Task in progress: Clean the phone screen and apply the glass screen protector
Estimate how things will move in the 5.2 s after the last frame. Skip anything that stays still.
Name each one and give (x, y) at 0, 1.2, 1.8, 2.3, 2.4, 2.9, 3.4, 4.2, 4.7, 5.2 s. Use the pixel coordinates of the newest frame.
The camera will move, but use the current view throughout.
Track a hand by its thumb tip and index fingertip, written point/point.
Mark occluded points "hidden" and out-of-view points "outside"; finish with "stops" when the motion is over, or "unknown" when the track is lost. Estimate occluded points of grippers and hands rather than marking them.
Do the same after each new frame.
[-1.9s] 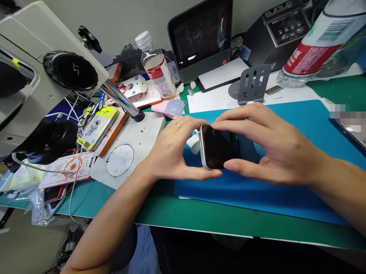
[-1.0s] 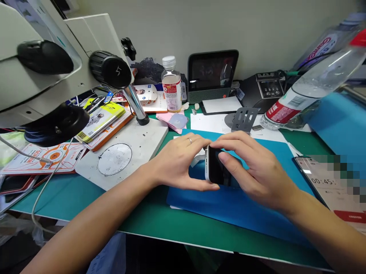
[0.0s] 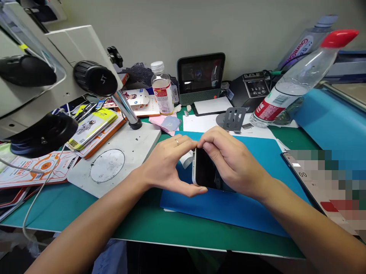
black smartphone with silver edges: (209, 168) (212, 178) (213, 176) (214, 175) stops
left hand: (207, 189)/(204, 152) (212, 198)/(212, 157) (214, 201)/(207, 159) (213, 203)/(208, 157) (213, 203)/(208, 157) (212, 200)/(207, 157) (211, 202)/(210, 158) (210, 201)/(204, 159) (208, 198)/(203, 158) (207, 197)/(201, 157)
right hand: (206, 144)/(200, 150) (215, 148)/(210, 159) (211, 145)/(208, 155) (209, 142)/(206, 154) (208, 142)/(207, 154) (210, 144)/(209, 155) (211, 145)/(208, 155) (211, 144)/(207, 154) stops

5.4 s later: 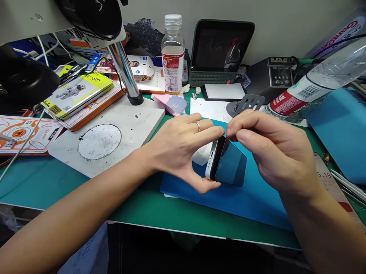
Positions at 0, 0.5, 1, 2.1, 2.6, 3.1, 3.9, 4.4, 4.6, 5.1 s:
black smartphone with silver edges: (226, 161) (225, 158) (220, 160) (247, 185) stops
clear glass screen protector: (231, 161) (230, 159) (239, 161) (270, 142) (249, 142) (243, 143) stops
white cleaning wipe: (201, 155) (201, 155) (201, 155) (201, 155) (212, 149) (211, 144) (226, 176) (214, 172) (216, 178) (251, 186)
left hand: (223, 187)/(218, 144) (218, 182)/(214, 141) (212, 176)/(201, 145) (208, 168)/(195, 149) (201, 142)/(200, 136) (198, 127)/(195, 129) (214, 217)/(216, 168) (235, 227)/(224, 167) (242, 245)/(224, 173) (292, 264)/(254, 181)
right hand: (235, 132)/(230, 138) (211, 177)/(221, 139) (223, 171)/(232, 133) (294, 118)/(290, 115) (260, 121)/(261, 116) (254, 124)/(258, 117) (242, 143)/(232, 140) (270, 137)/(238, 142) (279, 141)/(236, 146) (322, 134)/(234, 134)

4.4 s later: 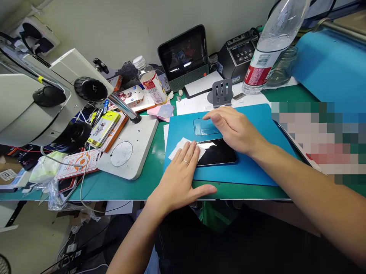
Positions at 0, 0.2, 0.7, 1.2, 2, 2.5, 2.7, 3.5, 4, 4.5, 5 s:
white cleaning wipe: (185, 151) (186, 155) (215, 152) (221, 146) (205, 152) (190, 164) (199, 151) (191, 157) (217, 154) (222, 151) (191, 165)
left hand: (218, 189)/(204, 147) (225, 201)/(205, 152) (262, 205)/(232, 151) (278, 189)/(241, 143) (243, 187)/(219, 149) (231, 195)/(202, 157) (247, 178)/(212, 144) (222, 179)/(199, 150) (258, 192)/(229, 151) (253, 180)/(233, 149) (200, 187)/(202, 161)
right hand: (209, 116)/(202, 126) (210, 118)/(202, 129) (236, 103)/(202, 121) (238, 97)/(203, 120) (218, 109)/(205, 126) (209, 115)/(204, 130) (208, 115)/(203, 127) (210, 122)/(201, 125) (226, 112)/(211, 112) (229, 107)/(217, 105) (224, 108)/(215, 107)

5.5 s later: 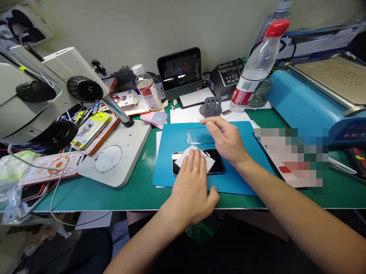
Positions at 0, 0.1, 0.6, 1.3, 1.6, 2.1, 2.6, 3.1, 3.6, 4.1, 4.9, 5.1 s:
white cleaning wipe: (194, 158) (206, 157) (183, 163) (176, 161) (184, 160) (191, 157) (182, 165) (194, 162) (182, 167) (203, 164) (197, 168) (173, 169)
left hand: (216, 186)/(206, 155) (228, 184)/(216, 152) (188, 181)/(196, 160) (198, 178)/(190, 154) (216, 182)/(202, 152) (224, 183)/(204, 154) (200, 189)/(188, 160) (214, 186)/(193, 155) (221, 202)/(194, 158) (273, 226)/(226, 154) (253, 221)/(212, 157) (220, 217)/(189, 160)
right hand: (208, 121)/(200, 123) (214, 116)/(204, 121) (211, 117)/(200, 127) (191, 146)/(189, 149) (192, 145)/(188, 148) (193, 144)/(186, 146) (195, 141)/(189, 143) (196, 142)/(191, 145) (195, 141)/(190, 143) (197, 135)/(192, 138) (207, 122)/(196, 131) (206, 123)/(195, 132)

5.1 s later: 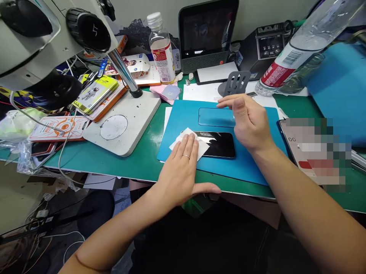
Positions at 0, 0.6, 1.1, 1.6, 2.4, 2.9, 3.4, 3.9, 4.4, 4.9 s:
clear glass screen protector: (220, 117) (220, 117) (220, 117) (220, 117) (219, 120) (224, 118) (221, 118) (215, 119) (212, 123) (212, 120)
white cleaning wipe: (189, 143) (221, 144) (197, 141) (214, 155) (193, 114) (188, 113) stops
left hand: (227, 200)/(200, 141) (265, 208)/(232, 142) (243, 191)/(209, 137) (210, 163)/(219, 155) (195, 114)/(195, 108) (198, 118)/(199, 111) (208, 123)/(207, 110) (209, 118)/(206, 116) (202, 121)/(202, 112) (199, 131)/(197, 87)
right hand: (235, 99)/(216, 110) (229, 102)/(218, 107) (230, 109)/(226, 99) (215, 122)/(218, 104) (216, 124)/(215, 109) (218, 120)/(223, 102) (228, 107)/(225, 107) (220, 117)/(216, 118) (213, 129)/(211, 113) (217, 133)/(214, 103)

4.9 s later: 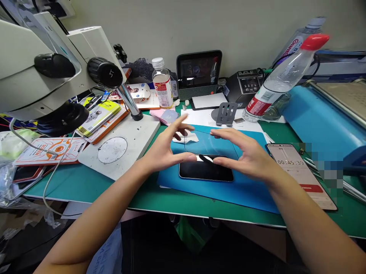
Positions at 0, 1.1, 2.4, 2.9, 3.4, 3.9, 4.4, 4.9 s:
clear glass screen protector: (209, 145) (217, 144) (209, 166) (209, 167) (208, 169) (207, 170) (207, 170) (210, 169)
left hand: (199, 158)/(195, 118) (196, 152)/(208, 150) (189, 181)/(187, 150) (187, 177)/(187, 153) (184, 176)/(188, 155) (183, 176)/(189, 155) (183, 176)/(190, 155) (186, 176)/(189, 153)
right hand: (214, 158)/(210, 131) (215, 167)/(246, 117) (219, 175)/(217, 152) (219, 180)/(216, 153) (224, 185)/(221, 156) (224, 187)/(221, 159) (224, 187)/(222, 161) (224, 184)/(222, 156)

